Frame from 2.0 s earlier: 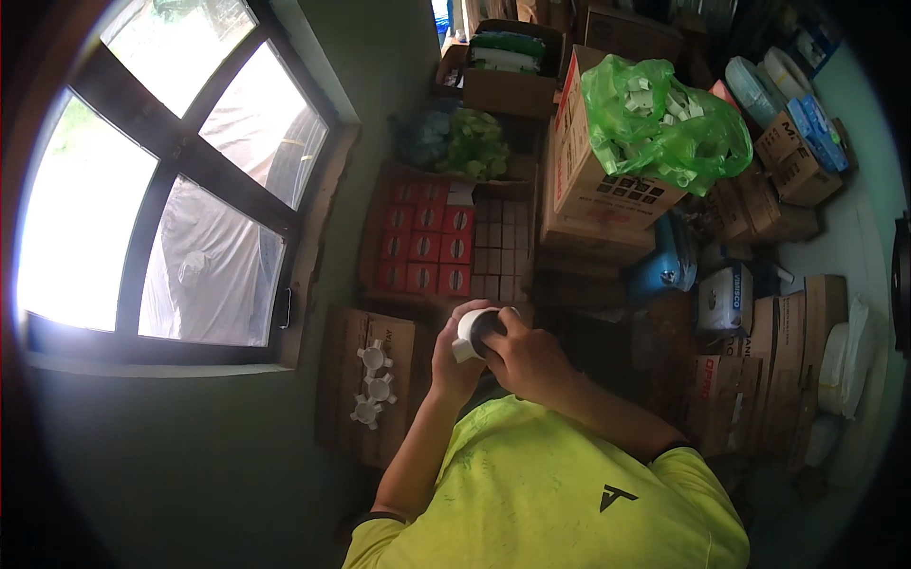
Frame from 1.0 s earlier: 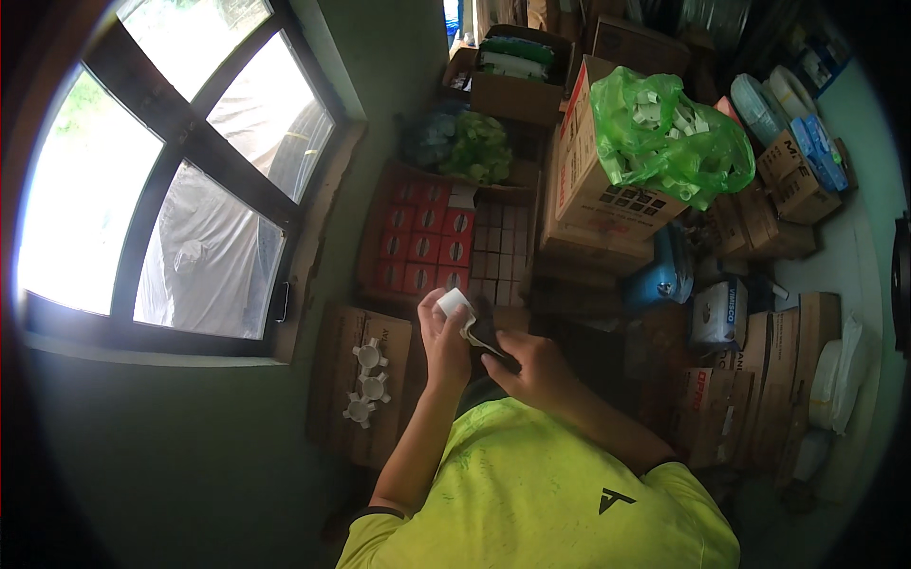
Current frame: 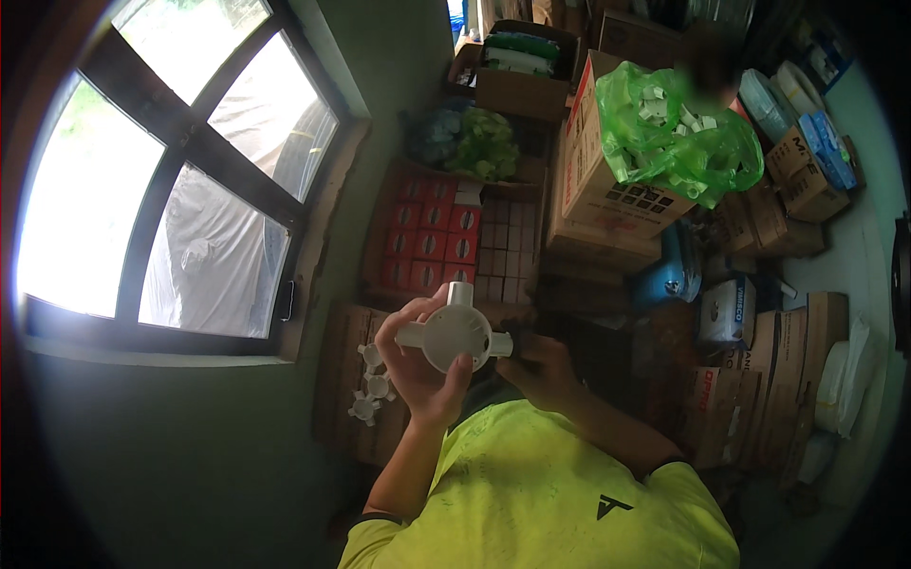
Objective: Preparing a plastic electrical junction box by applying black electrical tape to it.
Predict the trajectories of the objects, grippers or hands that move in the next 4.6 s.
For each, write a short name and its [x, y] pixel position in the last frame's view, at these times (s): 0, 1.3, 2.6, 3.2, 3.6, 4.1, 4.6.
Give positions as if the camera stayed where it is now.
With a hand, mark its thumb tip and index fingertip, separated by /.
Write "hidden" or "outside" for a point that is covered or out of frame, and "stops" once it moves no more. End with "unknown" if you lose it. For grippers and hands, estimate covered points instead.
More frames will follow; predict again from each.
white three-way junction box: [455, 337] [461, 367] [452, 348] [461, 387] [458, 377] [405, 399] [341, 382]
black cloth: [518, 356] [528, 380] [562, 322] [530, 372] [520, 351] [499, 321] [527, 349]
left hand: [470, 363]/[403, 305] [436, 355]/[448, 303] [428, 331]/[459, 311] [481, 355]/[488, 356] [472, 344]/[486, 349] [405, 371]/[421, 368] [340, 381]/[340, 384]
right hand: [495, 368]/[492, 359] [511, 386]/[504, 386] [546, 333]/[547, 323] [516, 393]/[513, 390] [499, 360]/[501, 367] [485, 320]/[513, 319] [519, 348]/[535, 347]

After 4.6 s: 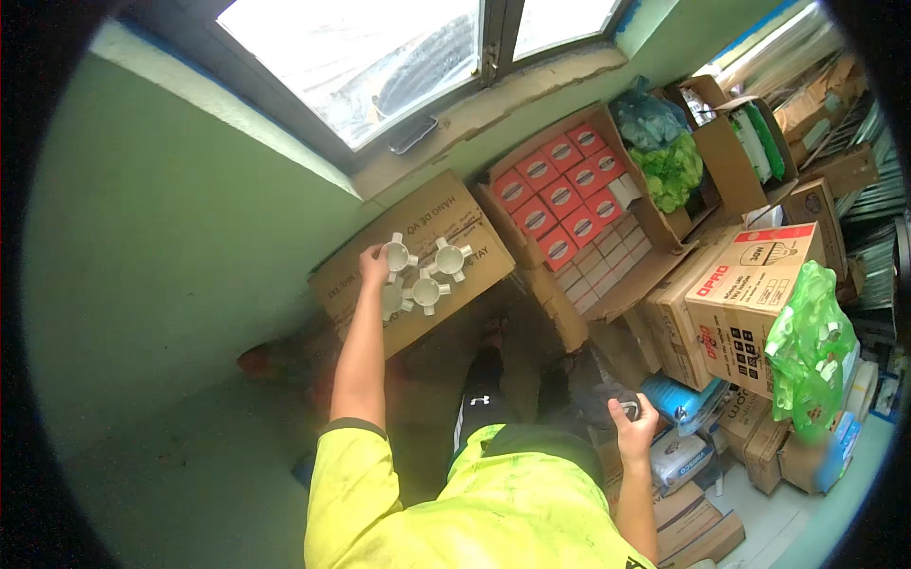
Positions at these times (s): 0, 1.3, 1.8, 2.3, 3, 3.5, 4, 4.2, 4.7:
black cloth: [615, 405] [617, 394] [617, 394] [611, 398] [617, 398] [679, 423] [706, 444] [715, 443] [740, 448]
left hand: [386, 247]/[382, 247] [401, 284]/[376, 282] [412, 308]/[387, 296] [416, 302]/[405, 294] [435, 309]/[428, 303] [689, 314]/[694, 311] [820, 344]/[828, 333] [816, 341]/[828, 333] [836, 372]/[848, 361]
right hand: [612, 401]/[621, 409] [614, 390]/[620, 399] [614, 390]/[619, 398] [610, 397]/[614, 403] [615, 398]/[617, 397] [681, 418]/[675, 418] [708, 437]/[700, 441] [716, 437]/[708, 442] [742, 441]/[735, 445]

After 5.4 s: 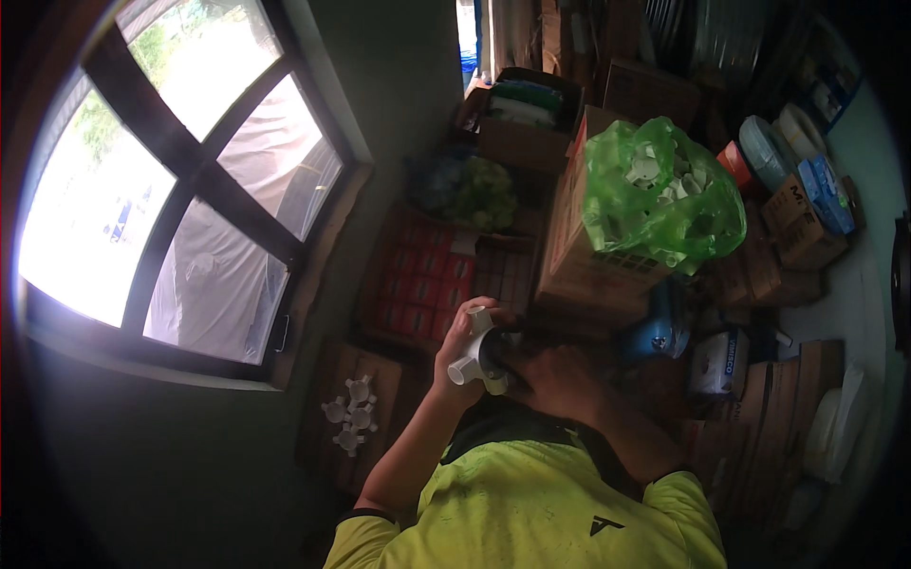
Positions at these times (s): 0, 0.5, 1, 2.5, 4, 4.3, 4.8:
white four-way junction box: [478, 353] [410, 386] [413, 389] [426, 396] [418, 398] [427, 387] [432, 389]
black cloth: [501, 356] [430, 396] [442, 398] [454, 399] [471, 420] [478, 397] [474, 406]
left hand: [459, 314]/[489, 302] [392, 350]/[426, 341] [392, 350]/[426, 344] [402, 379]/[440, 349] [376, 369]/[424, 351] stops
right hand: [503, 393]/[501, 354] [430, 440]/[419, 399] [432, 423]/[419, 401] [453, 433]/[450, 396] [461, 448]/[463, 429] [472, 422]/[474, 397] [474, 390]/[466, 399]

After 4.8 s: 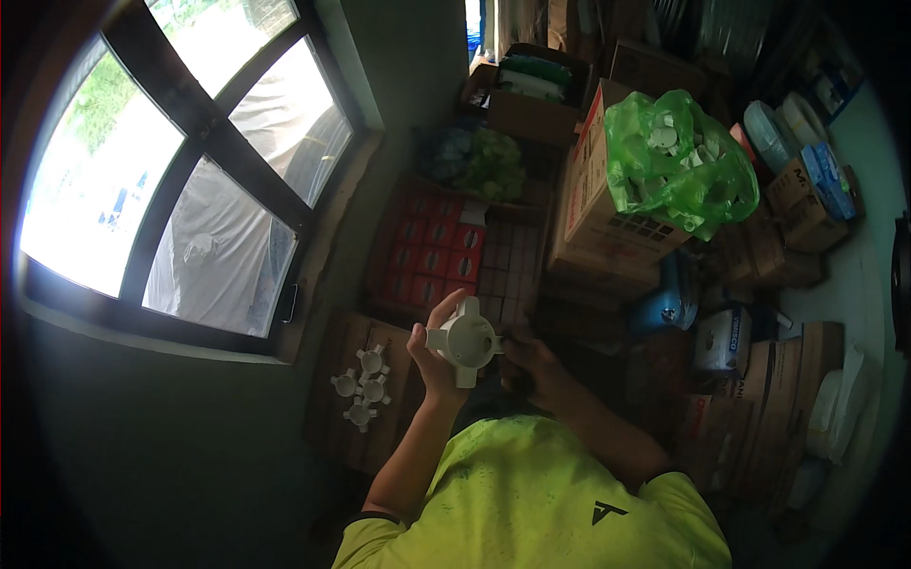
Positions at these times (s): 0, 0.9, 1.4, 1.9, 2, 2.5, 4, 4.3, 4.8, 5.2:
white four-way junction box: [468, 341] [468, 380] [466, 386] [461, 325] [463, 322] [439, 307] [461, 351] [461, 346] [450, 325] [461, 327]
black cloth: [512, 358] [519, 367] [523, 369] [510, 343] [516, 334] [512, 330] [510, 337] [512, 314] [466, 336] [480, 337]
left hand: [410, 322]/[459, 296] [443, 321]/[475, 353] [441, 315]/[484, 355] [440, 317]/[455, 301] [449, 315]/[459, 302] [434, 314]/[428, 286] [453, 350]/[468, 321] [452, 354]/[461, 320] [448, 345]/[434, 298] [464, 347]/[449, 298]
right hand: [512, 341]/[503, 352] [508, 390]/[503, 381] [518, 390]/[517, 373] [510, 369]/[507, 355] [513, 361]/[509, 343] [501, 326]/[507, 327] [504, 339]/[491, 355] [495, 321]/[502, 324] [472, 368]/[474, 346] [485, 364]/[492, 345]

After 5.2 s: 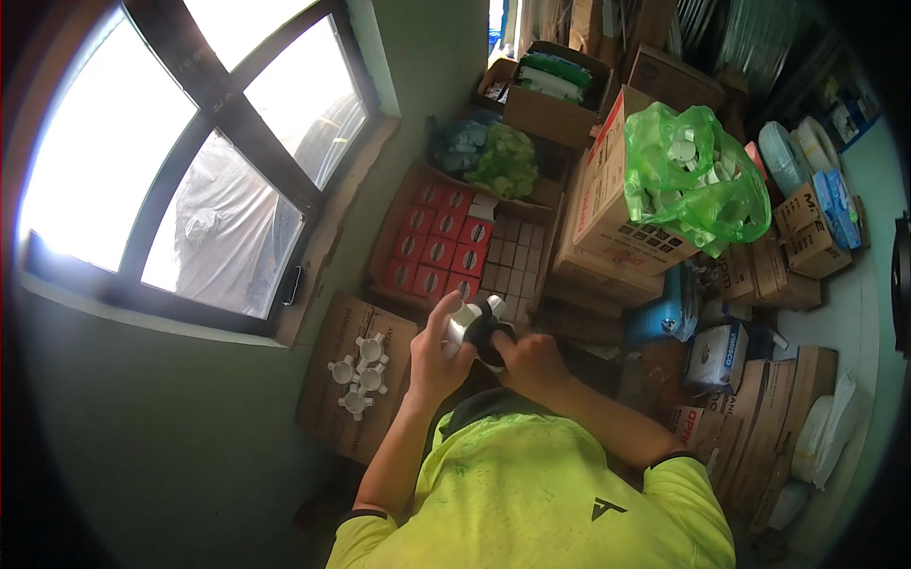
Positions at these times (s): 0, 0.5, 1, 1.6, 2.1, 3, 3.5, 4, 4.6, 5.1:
white four-way junction box: [470, 324] [479, 310] [483, 317] [494, 322] [567, 304] [669, 280] [670, 258] [677, 260] [680, 265] [698, 280]
black cloth: [487, 336] [486, 327] [486, 335] [494, 329] [570, 298] [626, 293] [647, 281] [639, 285] [655, 289] [677, 276]
left hand: [471, 345]/[461, 295] [464, 325]/[458, 283] [457, 327]/[450, 288] [474, 330]/[470, 293] [524, 309]/[520, 278] [615, 277]/[612, 277] [604, 254]/[606, 252] [613, 260]/[614, 262] [615, 260]/[617, 265] [636, 266]/[637, 281]
right hand: [489, 363]/[498, 345] [478, 362]/[484, 334] [482, 352]/[480, 343] [494, 343]/[498, 329] [568, 316]/[560, 310] [629, 315]/[618, 304] [655, 312]/[648, 292] [641, 316]/[636, 293] [658, 307]/[653, 287] [685, 286]/[671, 293]

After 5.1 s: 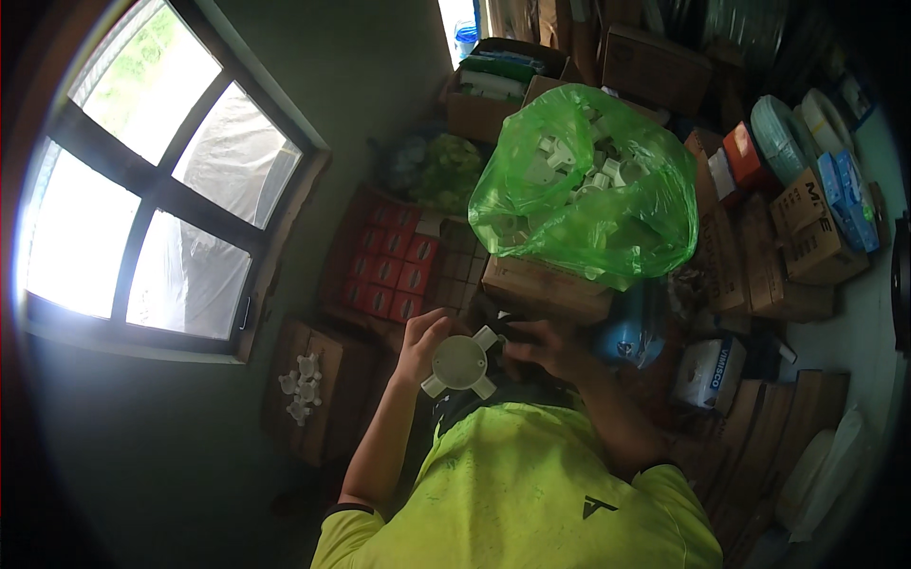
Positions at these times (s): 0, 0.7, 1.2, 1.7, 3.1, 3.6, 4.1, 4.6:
white four-way junction box: [458, 361] [447, 374] [351, 411] [271, 399] [284, 394] [267, 389] hidden hidden
black cloth: [504, 333] [519, 372] [460, 394] [377, 352] [366, 367] [446, 353] [600, 377] [609, 373]
left hand: [448, 321]/[464, 334] [469, 372]/[475, 340] [410, 365]/[408, 377] [300, 392]/[306, 397] [292, 409]/[293, 408] [331, 347]/[328, 340] [584, 197]/[593, 190] [613, 177]/[607, 162]
right hand: [510, 348]/[498, 353] [514, 395]/[506, 371] [449, 371]/[443, 392] [366, 354]/[371, 351] [363, 367]/[367, 365] [446, 358]/[450, 360] [592, 375]/[591, 375] [604, 365]/[604, 364]

